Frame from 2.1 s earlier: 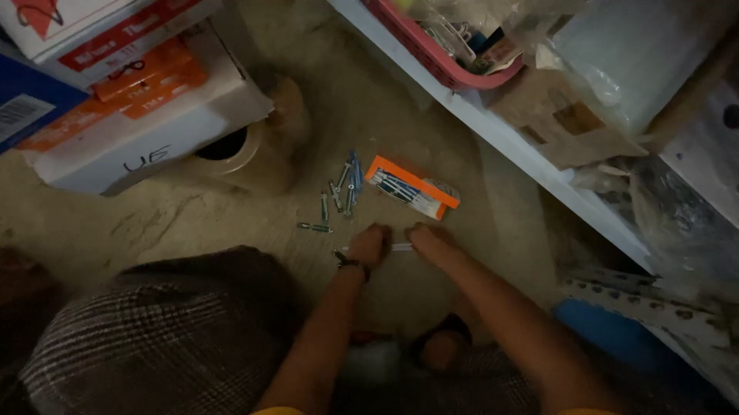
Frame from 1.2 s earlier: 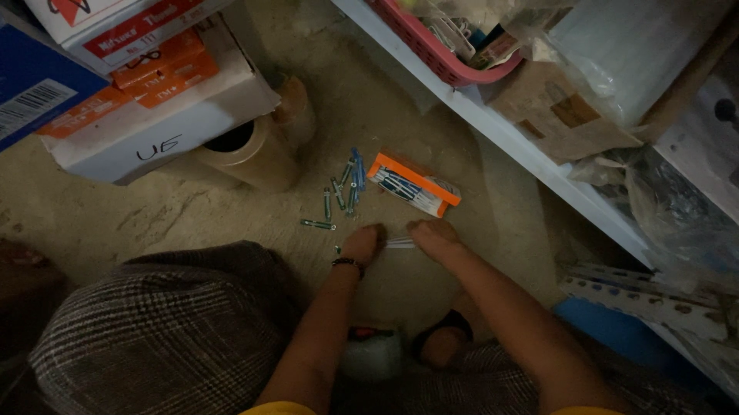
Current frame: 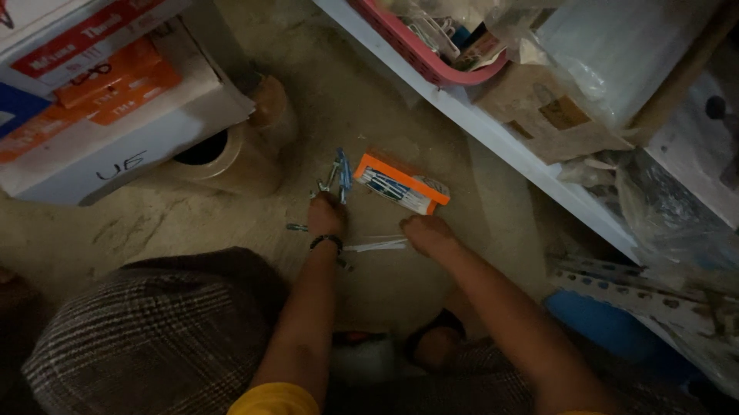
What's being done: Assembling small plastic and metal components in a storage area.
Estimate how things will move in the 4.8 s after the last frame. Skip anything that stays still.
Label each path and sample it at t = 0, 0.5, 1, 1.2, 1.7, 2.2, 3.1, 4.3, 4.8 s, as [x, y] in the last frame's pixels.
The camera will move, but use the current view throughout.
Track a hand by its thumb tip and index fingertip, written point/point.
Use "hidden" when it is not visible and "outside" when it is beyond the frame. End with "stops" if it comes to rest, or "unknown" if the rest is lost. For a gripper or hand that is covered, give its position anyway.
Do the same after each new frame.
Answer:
green plastic fastener base: [351, 182] [375, 147] [435, 62] [436, 44] [428, 18] [439, 15] outside outside outside
white plastic fastener strip: [395, 235] [426, 196] [514, 85] [517, 91] [513, 73] [520, 50] [427, 84] [431, 77] [428, 55]
left hand: [336, 203]/[332, 203] [352, 146]/[365, 142] [432, 45]/[413, 41] [426, 25]/[408, 34] outside/[416, 14] [433, 9]/[435, 23] outside outside outside
right hand: [419, 238]/[412, 231] [393, 173]/[400, 147] [457, 128]/[484, 85] [449, 107]/[476, 75] [444, 71]/[469, 43] [446, 59]/[468, 28] [427, 123]/[417, 104] [434, 115]/[423, 100] [427, 110]/[426, 98]

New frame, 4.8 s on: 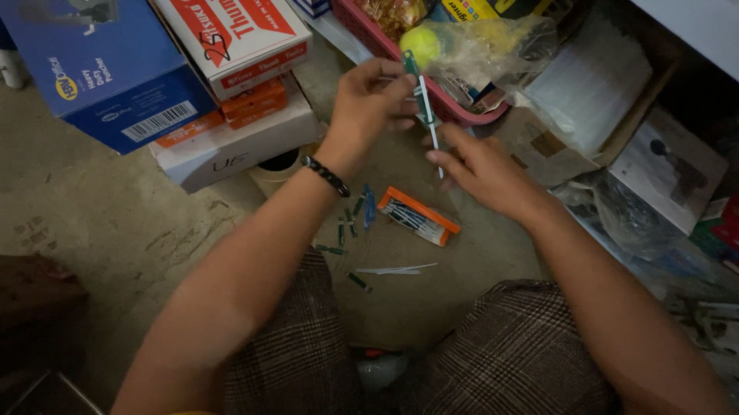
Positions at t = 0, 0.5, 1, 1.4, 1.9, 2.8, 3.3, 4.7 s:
green plastic fastener base: [418, 90] [425, 94] [429, 107] [431, 113] [434, 100] [432, 98] [441, 97] [449, 135]
white plastic fastener strip: [431, 124] [430, 114] [427, 103] [432, 115] [439, 102] [435, 105] [443, 97] [444, 142]
left hand: [409, 78]/[407, 74] [420, 86]/[416, 75] [421, 97]/[416, 83] [426, 102]/[422, 89] [429, 97]/[426, 80] [426, 94]/[422, 76] [434, 96]/[434, 77] [448, 120]/[452, 96]
right hand: [430, 155]/[429, 149] [434, 141]/[435, 125] [433, 127]/[435, 107] [435, 121]/[441, 116] [443, 114]/[442, 119] [440, 112]/[441, 108] [451, 99]/[449, 112] [476, 96]/[467, 98]

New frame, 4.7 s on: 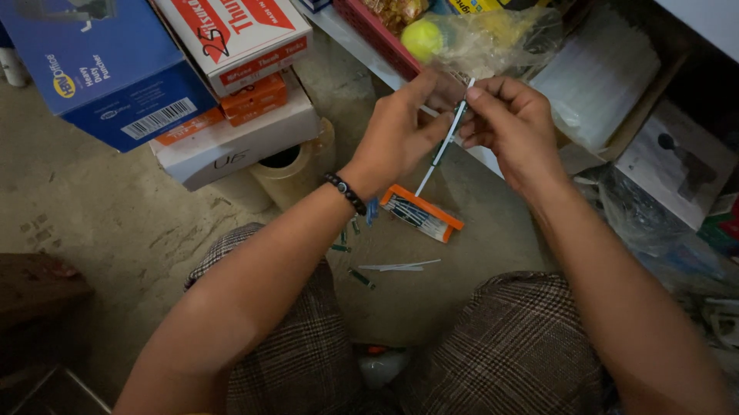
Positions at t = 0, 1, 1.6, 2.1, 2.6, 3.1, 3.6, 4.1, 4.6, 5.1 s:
green plastic fastener base: [450, 131] [448, 141] [432, 108] [413, 85] [419, 86] [417, 112] [399, 194] [395, 219] [397, 221] [393, 227]
white plastic fastener strip: [446, 138] [445, 148] [433, 111] [418, 94] [421, 89] [415, 111] [397, 192] [396, 221] [397, 222] [393, 228]
left hand: [449, 115]/[454, 91] [450, 126]/[447, 104] [426, 86]/[412, 61] [394, 64]/[388, 51] [400, 69]/[392, 56] [399, 95]/[386, 87] [397, 191]/[391, 195] [393, 220]/[395, 218] [396, 220]/[396, 220] [381, 243]/[377, 244]
right hand: [478, 91]/[469, 93] [470, 99]/[472, 91] [457, 112]/[447, 115] [437, 132]/[429, 133] [442, 124]/[434, 124] [455, 140]/[456, 122] [434, 222]/[424, 217] [422, 254]/[420, 252] [419, 247]/[416, 245] [413, 246]/[412, 247]

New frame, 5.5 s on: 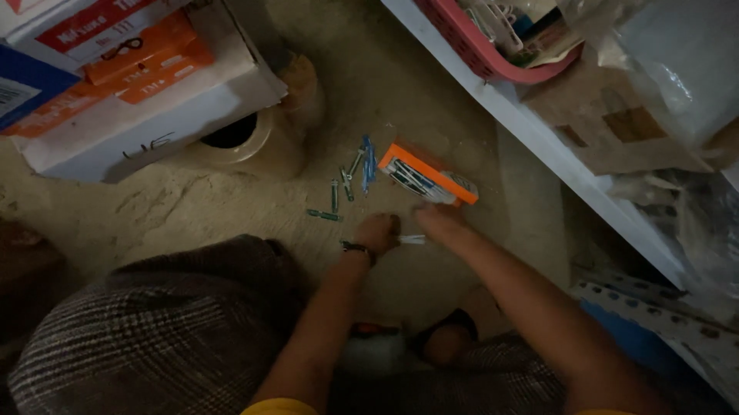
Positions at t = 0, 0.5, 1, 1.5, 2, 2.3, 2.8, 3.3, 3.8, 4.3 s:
green plastic fastener base: [324, 214] [324, 214] [324, 214] [324, 214] [349, 183] [370, 156] [428, 82] [531, 22] outside outside
white plastic fastener strip: hidden hidden [410, 236] [410, 227] [412, 225] [402, 224] [500, 106] [589, 38] [577, 21] [504, 35]
left hand: [396, 241]/[392, 230] [389, 235]/[393, 230] [386, 234]/[388, 231] [359, 199]/[357, 198] [339, 217]/[330, 207] [343, 206]/[336, 203] [425, 43]/[423, 31] outside outside outside
right hand: [420, 208]/[427, 214] [438, 233]/[432, 228] [440, 230]/[433, 228] [430, 232]/[421, 229] [428, 228]/[422, 226] [416, 230]/[418, 230] [497, 126]/[493, 125] [538, 52]/[519, 50] [519, 35]/[518, 28] [496, 66]/[488, 25]

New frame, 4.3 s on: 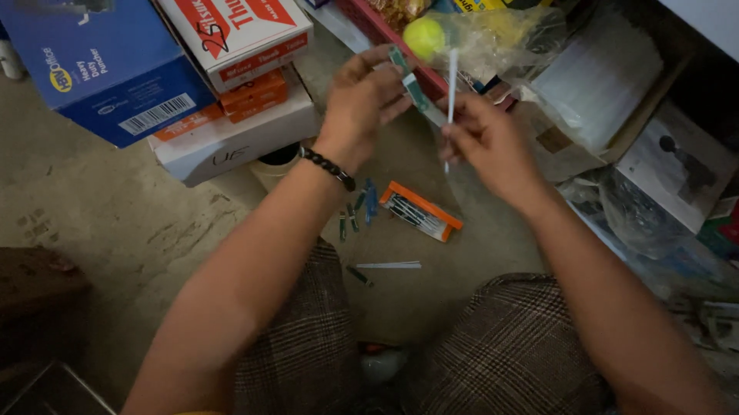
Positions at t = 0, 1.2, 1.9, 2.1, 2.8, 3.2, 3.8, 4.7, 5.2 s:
green plastic fastener base: [410, 81] [404, 77] [420, 93] [421, 95] [444, 97] [449, 89] [461, 87] [457, 105] [467, 111]
white plastic fastener strip: [450, 110] [435, 137] [426, 121] [427, 126] [448, 109] [453, 91] [459, 88] [453, 114] [464, 114]
left hand: [393, 69]/[394, 52] [388, 68]/[390, 53] [412, 78]/[409, 53] [418, 81]/[414, 54] [441, 85]/[438, 56] [443, 79]/[442, 51] [450, 87]/[458, 58] [453, 97]/[458, 64] [455, 114]/[467, 84]
right hand: [448, 126]/[440, 105] [437, 140]/[427, 134] [432, 139]/[433, 92] [434, 136]/[433, 104] [454, 99]/[460, 89] [462, 93]/[463, 110] [465, 91]/[464, 112] [490, 74]/[472, 85] [487, 81]/[480, 85]

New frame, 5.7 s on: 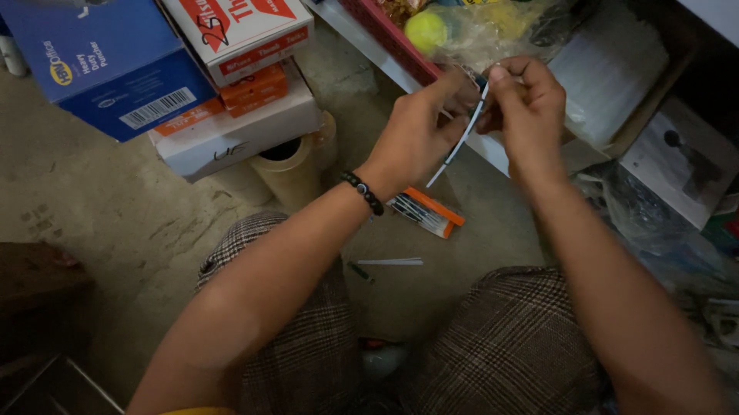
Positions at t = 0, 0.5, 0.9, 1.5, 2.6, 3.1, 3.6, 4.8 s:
green plastic fastener base: [468, 121] [466, 125] [444, 100] [419, 110] [393, 215] [392, 215] [392, 225] hidden
white plastic fastener strip: [465, 134] [464, 131] [445, 100] [420, 111] [397, 219] [395, 218] [394, 227] hidden
left hand: [466, 117]/[471, 91] [460, 120]/[466, 91] [441, 91]/[435, 68] [415, 94]/[407, 87] [401, 223]/[398, 222] [393, 219]/[390, 217] [392, 223]/[392, 224] [378, 270]/[376, 271]
right hand: [499, 70]/[495, 72] [493, 74]/[489, 76] [457, 107]/[454, 108] [446, 135]/[446, 117] [423, 259]/[420, 259] [414, 251]/[410, 248] [409, 255]/[409, 239] [406, 272]/[404, 272]

